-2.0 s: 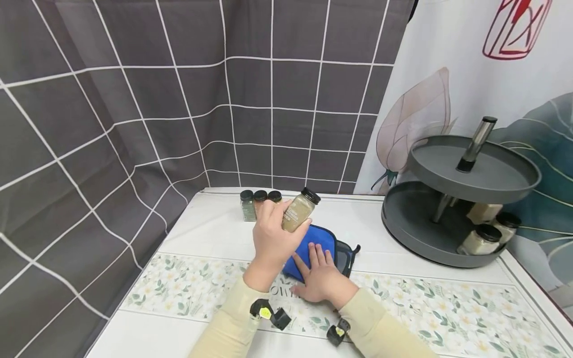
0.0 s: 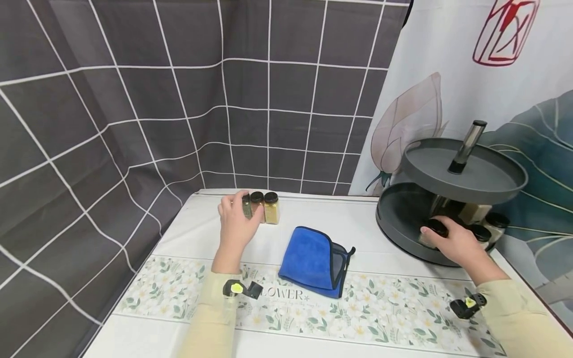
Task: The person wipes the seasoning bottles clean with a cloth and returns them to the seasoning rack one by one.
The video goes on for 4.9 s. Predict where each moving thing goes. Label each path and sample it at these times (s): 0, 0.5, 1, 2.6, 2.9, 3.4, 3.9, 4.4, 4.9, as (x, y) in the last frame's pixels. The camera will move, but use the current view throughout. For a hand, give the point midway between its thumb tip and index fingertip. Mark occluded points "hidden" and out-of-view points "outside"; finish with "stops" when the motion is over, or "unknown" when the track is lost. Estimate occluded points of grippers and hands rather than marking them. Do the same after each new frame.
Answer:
blue cleaning cloth: (314, 262) (314, 262) (314, 262) (336, 228) (326, 234) (330, 237) (329, 233) (326, 233) (329, 237)
beige seasoning bottle: (432, 234) (459, 240) (466, 239) stops
green herb bottle: (246, 206) (246, 206) (246, 206) (306, 246) stops
left hand: (257, 199) (242, 202) (238, 204) (308, 248) stops
right hand: (436, 223) (461, 228) (457, 230) (339, 236) (329, 243) stops

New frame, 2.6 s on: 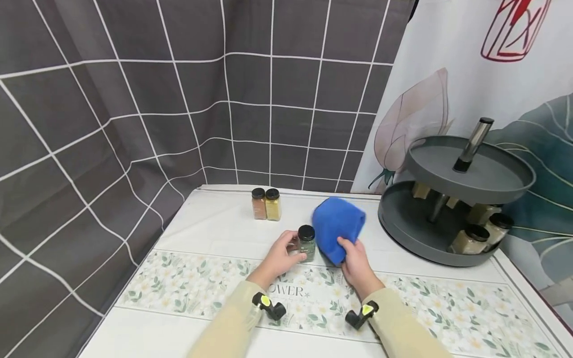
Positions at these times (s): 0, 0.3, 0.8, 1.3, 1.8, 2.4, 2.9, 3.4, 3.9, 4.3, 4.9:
blue cleaning cloth: (338, 226) (327, 232) (331, 235) (330, 230) (327, 231) (330, 235) (330, 232) (328, 230) (327, 229) (328, 230) (328, 234)
right hand: (340, 234) (330, 241) stops

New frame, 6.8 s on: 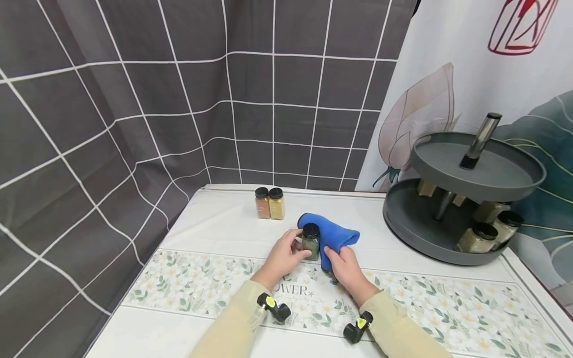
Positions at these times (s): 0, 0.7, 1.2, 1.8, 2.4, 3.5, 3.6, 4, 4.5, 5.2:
blue cleaning cloth: (331, 235) (330, 231) (332, 235) (333, 231) (334, 232) (330, 237) (332, 232) (327, 212) (325, 210) (330, 202)
green herb bottle: (311, 242) (310, 241) (312, 242) (310, 242) (310, 241) (307, 242) (305, 242) (294, 210) (289, 206) (286, 198)
left hand: (312, 241) (312, 244) (310, 246) (310, 247) (310, 240) (313, 245) (312, 240) (300, 209) (293, 203) (294, 202)
right hand: (330, 245) (330, 247) (331, 247) (329, 246) (330, 245) (330, 248) (335, 244) (333, 218) (328, 213) (340, 202)

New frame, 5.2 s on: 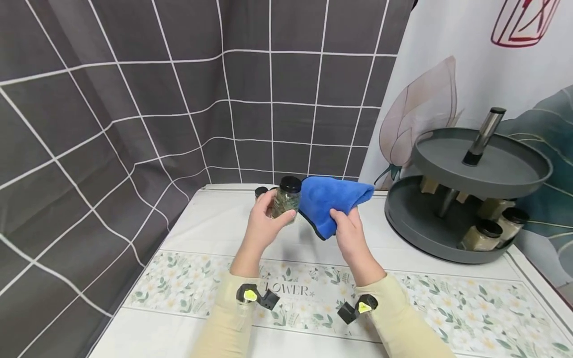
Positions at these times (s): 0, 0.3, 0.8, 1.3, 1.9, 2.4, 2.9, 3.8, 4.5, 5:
blue cleaning cloth: (329, 202) (327, 203) (317, 211) (309, 210) (315, 207) (340, 208) (327, 225) (301, 257) stops
green herb bottle: (286, 198) (287, 203) (295, 217) (284, 223) (291, 224) (291, 203) (289, 204) (359, 212) (428, 223) (448, 233)
left hand: (293, 202) (293, 201) (302, 216) (303, 217) (305, 214) (300, 204) (295, 204) (313, 216) (274, 203) (265, 201)
right hand: (340, 201) (336, 203) (326, 209) (316, 214) (321, 208) (349, 198) unknown

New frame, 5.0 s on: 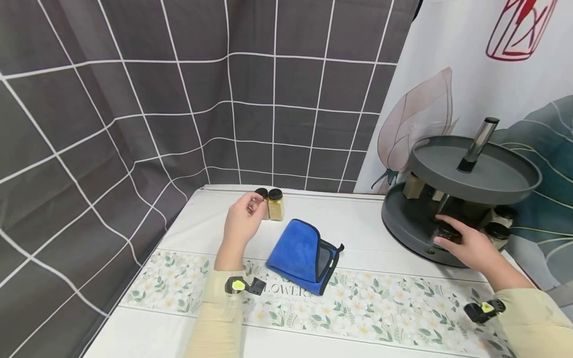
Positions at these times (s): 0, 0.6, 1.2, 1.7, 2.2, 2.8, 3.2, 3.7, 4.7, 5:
blue cleaning cloth: (304, 257) (304, 257) (304, 257) (299, 248) (336, 231) (333, 232) (333, 237) (334, 236) (335, 232) (331, 231)
green herb bottle: (443, 237) (462, 245) (467, 242) stops
red-brown spice bottle: (261, 200) (261, 200) (261, 205) (264, 232) (304, 243) (309, 243) stops
left hand: (266, 202) (257, 200) (262, 203) (268, 229) (307, 241) (310, 245) stops
right hand: (442, 227) (462, 221) (315, 254) (304, 265) (350, 232) (334, 243) (335, 243) (333, 244) stops

